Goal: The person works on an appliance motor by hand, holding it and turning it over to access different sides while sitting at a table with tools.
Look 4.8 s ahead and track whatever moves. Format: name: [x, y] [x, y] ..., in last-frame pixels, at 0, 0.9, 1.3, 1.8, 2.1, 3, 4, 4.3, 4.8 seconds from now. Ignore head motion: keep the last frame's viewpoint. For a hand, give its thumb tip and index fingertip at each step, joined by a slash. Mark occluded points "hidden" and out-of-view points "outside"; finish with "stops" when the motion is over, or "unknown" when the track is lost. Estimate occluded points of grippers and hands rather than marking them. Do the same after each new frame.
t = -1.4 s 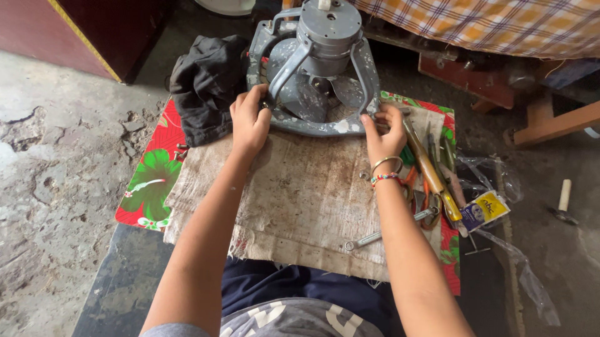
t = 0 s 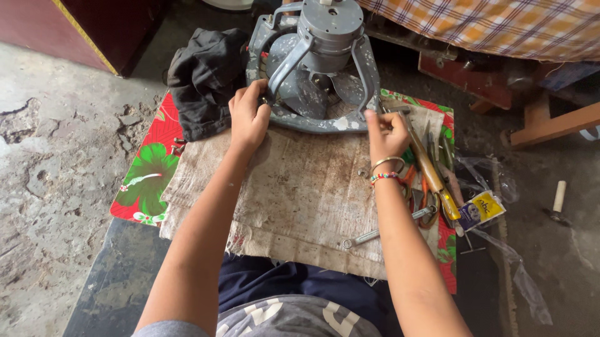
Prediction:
right hand: [373, 111]/[379, 124] [387, 112]/[379, 124] [372, 118]/[386, 102] [389, 110]/[381, 115] [376, 112]/[381, 117] [392, 111]/[382, 132] [386, 111]/[379, 123] [368, 114]/[378, 107] [385, 109]/[379, 121]

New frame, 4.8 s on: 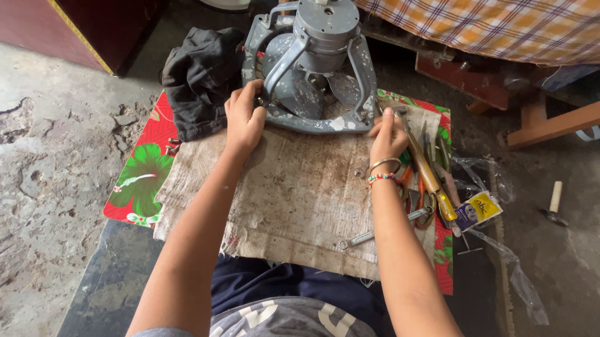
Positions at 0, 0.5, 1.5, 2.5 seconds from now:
right hand: [382, 112]/[376, 123] [377, 120]/[394, 104] [382, 126]/[382, 111] [373, 116]/[386, 105]

